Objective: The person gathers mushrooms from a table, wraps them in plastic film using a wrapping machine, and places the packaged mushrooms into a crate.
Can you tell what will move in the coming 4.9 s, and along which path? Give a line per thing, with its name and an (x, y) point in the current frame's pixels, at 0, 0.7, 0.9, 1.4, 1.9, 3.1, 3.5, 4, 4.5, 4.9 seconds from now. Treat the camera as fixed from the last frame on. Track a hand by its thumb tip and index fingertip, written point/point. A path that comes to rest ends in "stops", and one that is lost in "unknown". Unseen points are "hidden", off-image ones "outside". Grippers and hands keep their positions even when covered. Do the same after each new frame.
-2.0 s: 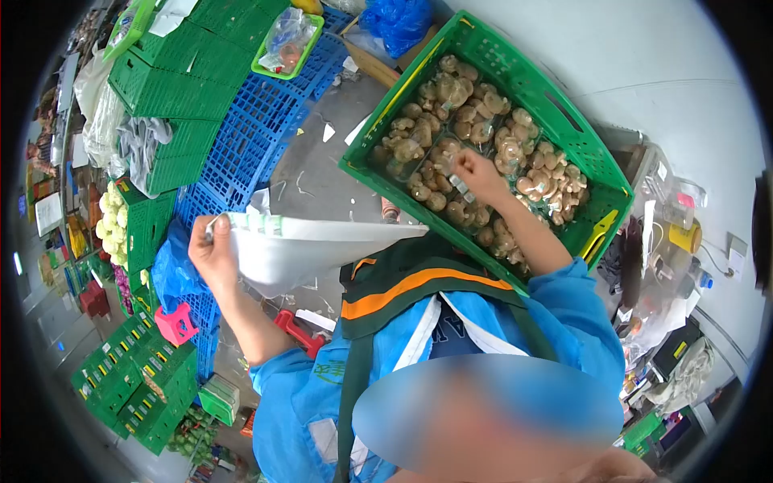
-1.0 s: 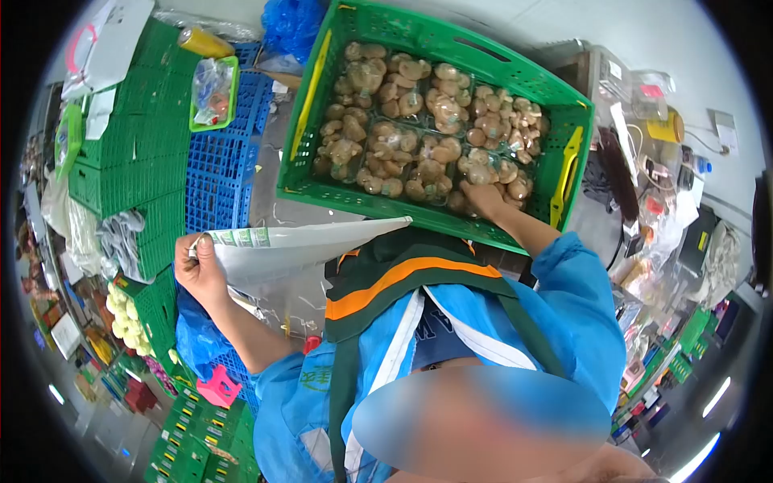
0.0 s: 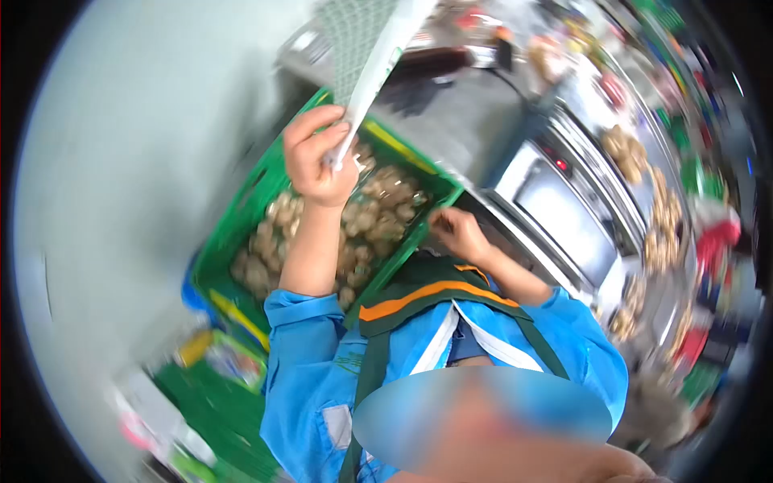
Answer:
sheet of green and white labels: (368, 42) (442, 69) stops
clear tray of mushrooms: (624, 153) (624, 153) (624, 153) (624, 153) (623, 151) (543, 268) (556, 285) (533, 251) (480, 261) (462, 270)
left hand: (344, 120)/(335, 127) (587, 148)/(595, 148) (580, 120)/(590, 131) (584, 134)/(594, 139) (619, 109)/(616, 110) (534, 225)/(528, 240) (574, 283)/(575, 286) (298, 299)/(287, 297) (253, 276)/(243, 286) (257, 273)/(248, 284)
right hand: (433, 230)/(434, 223) (629, 264)/(626, 262) (647, 234)/(647, 229) (637, 210)/(636, 203) (643, 158)/(640, 156) (571, 282)/(561, 285) (568, 266)/(560, 262) (556, 270)/(535, 239) (496, 290)/(489, 258) (474, 301)/(470, 268)

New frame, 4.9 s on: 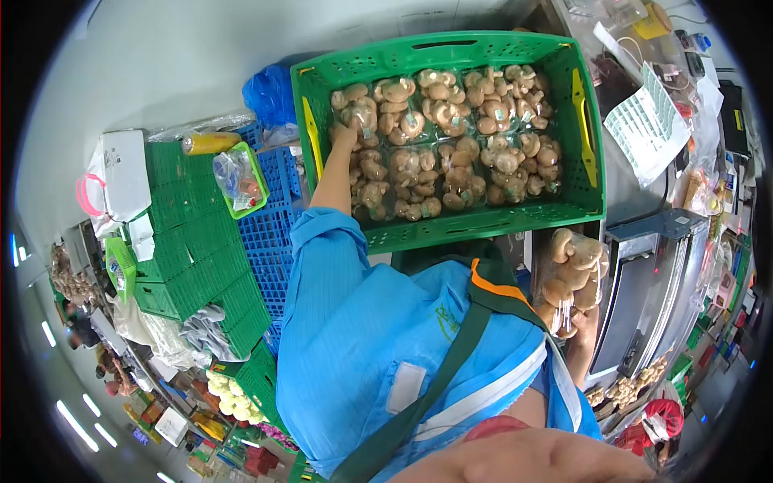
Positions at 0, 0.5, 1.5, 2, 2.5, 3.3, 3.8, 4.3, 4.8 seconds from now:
clear tray of mushrooms: (570, 281) (568, 288) (564, 286) (560, 296) (560, 292) (534, 90) (581, 150) stops
wrapped, labelled mushroom pack: (355, 114) (356, 112) (353, 114) (373, 97) (376, 94) hidden hidden hidden hidden
single brown mushroom: (567, 387) (567, 387) (567, 387) (567, 387) (567, 387) (567, 387) (567, 387) (571, 415) hidden
left hand: (357, 118)/(334, 121) (366, 125)/(343, 113) (360, 118)/(349, 116) (406, 90)/(384, 75) (411, 102)/(392, 82) (547, 76)/(536, 87) (609, 135)/(606, 114) (608, 397)/(609, 399) (573, 413)/(582, 404)
right hand: (575, 317)/(575, 285) (570, 321)/(573, 291) (569, 320)/(570, 289) (563, 326)/(568, 298) (566, 320)/(569, 300) (584, 298)/(592, 288) (573, 397)/(574, 399) (574, 413)/(576, 418) (572, 433)/(573, 439)

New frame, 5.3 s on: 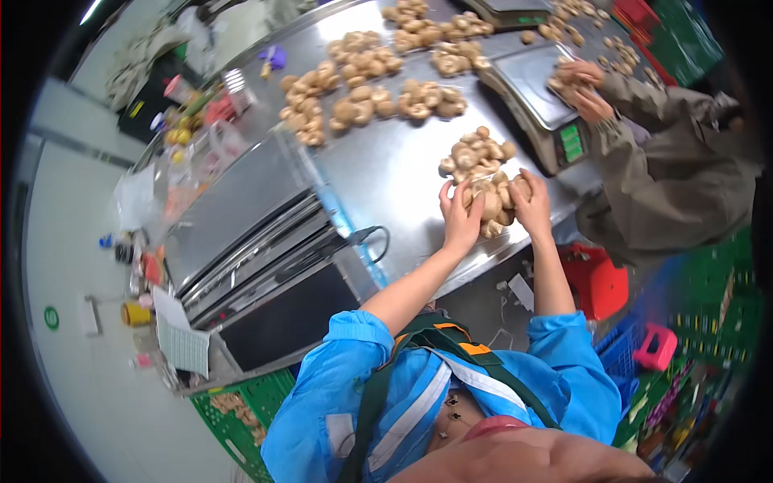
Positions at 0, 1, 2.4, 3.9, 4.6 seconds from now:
clear tray of mushrooms: (493, 203) (190, 241) (257, 317) (239, 431) (240, 421)
left hand: (480, 198)/(467, 181) (175, 311)/(179, 300) (229, 332)/(240, 335) (234, 443)/(239, 443) (209, 362)/(207, 357)
right hand: (509, 185)/(521, 171) (275, 237)/(255, 230) (289, 299)/(297, 301) (239, 417)/(231, 407) (291, 356)/(290, 345)

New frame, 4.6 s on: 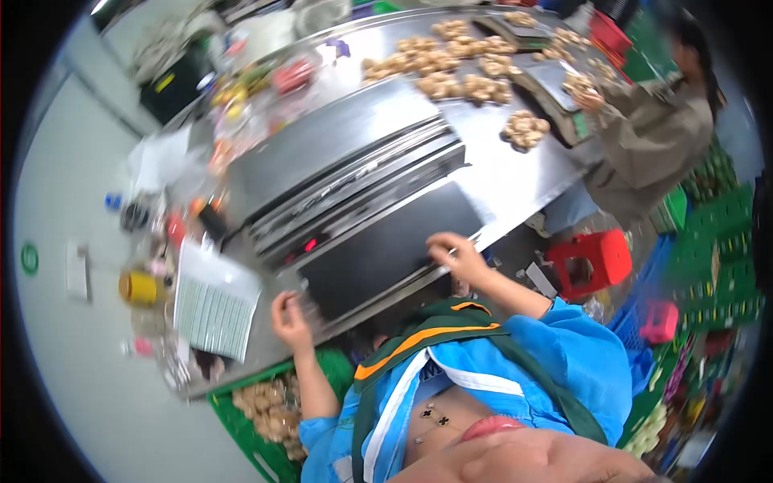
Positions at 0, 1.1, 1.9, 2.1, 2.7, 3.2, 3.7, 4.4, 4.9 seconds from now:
clear tray of mushrooms: (524, 129) (518, 120) (312, 142) (314, 143) (319, 144) (318, 141) (309, 140) (316, 147) (327, 166)
left hand: (290, 299)/(287, 293) (524, 117)/(505, 103) (298, 134)/(285, 126) (291, 136)/(282, 128) (296, 114)/(293, 103) (304, 131)/(303, 125) (255, 225)/(267, 212) (266, 129)/(268, 128) (275, 175)/(286, 190)
right hand: (435, 250)/(432, 240) (529, 105)/(529, 93) (316, 115)/(327, 99) (320, 113)/(325, 99) (332, 109)/(338, 103) (323, 108)/(323, 104) (412, 135)/(397, 134) (330, 96)/(331, 97) (358, 118)/(354, 128)

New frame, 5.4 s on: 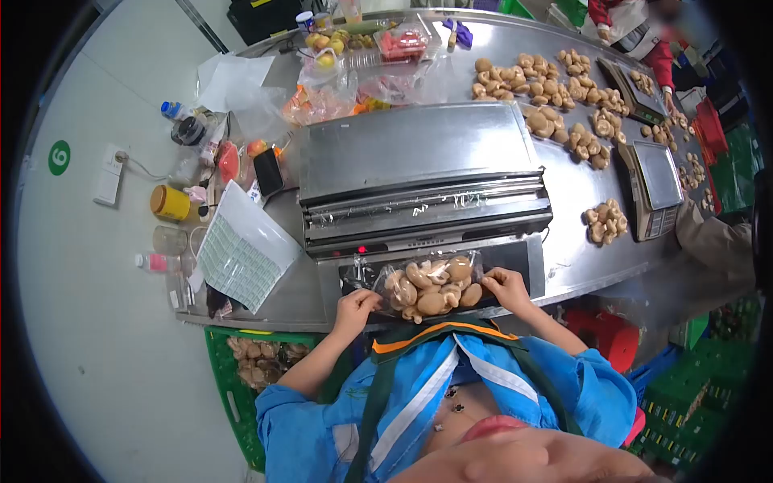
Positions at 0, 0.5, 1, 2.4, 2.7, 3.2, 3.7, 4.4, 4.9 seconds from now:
clear tray of mushrooms: (430, 285) (441, 330) (411, 366) (266, 403) stops
clear tray of mushrooms: (605, 222) (605, 222) (605, 222) (605, 222) (605, 222) (614, 206) (453, 145) (397, 152) (397, 152)
left hand: (374, 292)/(379, 298) (431, 330)/(438, 327) (410, 382)/(415, 362) (542, 323)/(549, 303) (603, 243)/(587, 214) (615, 234)/(601, 194) (452, 180)/(417, 133) (310, 224)/(330, 212) (278, 174)/(291, 172)
right hand: (485, 276)/(485, 279) (447, 315)/(439, 321) (421, 382)/(392, 347) (591, 259)/(591, 252) (633, 207)/(629, 202) (633, 198)/(632, 188) (476, 121)/(478, 110) (493, 180)/(485, 168) (526, 128)/(514, 133)

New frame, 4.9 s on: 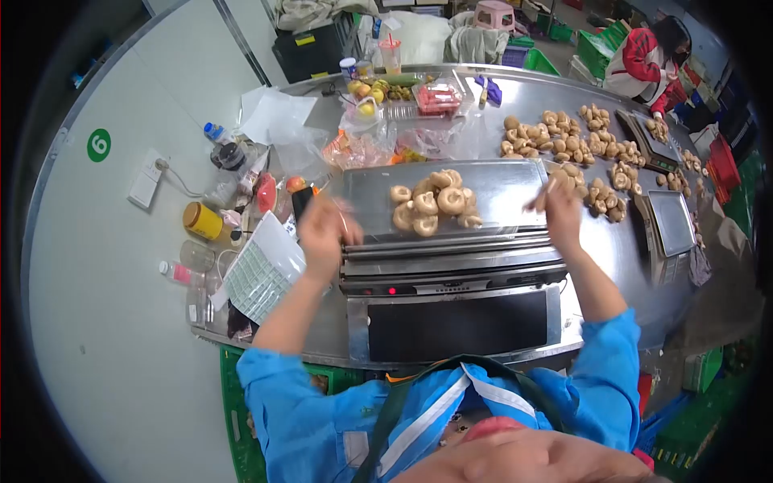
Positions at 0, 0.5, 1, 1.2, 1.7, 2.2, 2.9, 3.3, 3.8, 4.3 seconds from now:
clear tray of mushrooms: (434, 202) (434, 225) (450, 318) (449, 332) (456, 404) (470, 465) outside (269, 478) (272, 448) outside
left hand: (334, 210)/(345, 210) (394, 206)/(398, 209) (405, 316)/(407, 327) (389, 327)/(394, 340) (438, 390)/(441, 391) (437, 467)/(435, 469) (344, 482)/(365, 456) (274, 476)/(272, 464) (261, 457)/(259, 456) (375, 381)/(376, 378)
right hand: (549, 186)/(539, 190) (471, 191)/(466, 193) (495, 299)/(489, 313) (511, 321)/(506, 331) (454, 386)/(451, 392) (517, 445)/(500, 436) (409, 449)/(402, 433) (306, 467)/(300, 461) (341, 435)/(338, 428) (541, 343)/(539, 336)

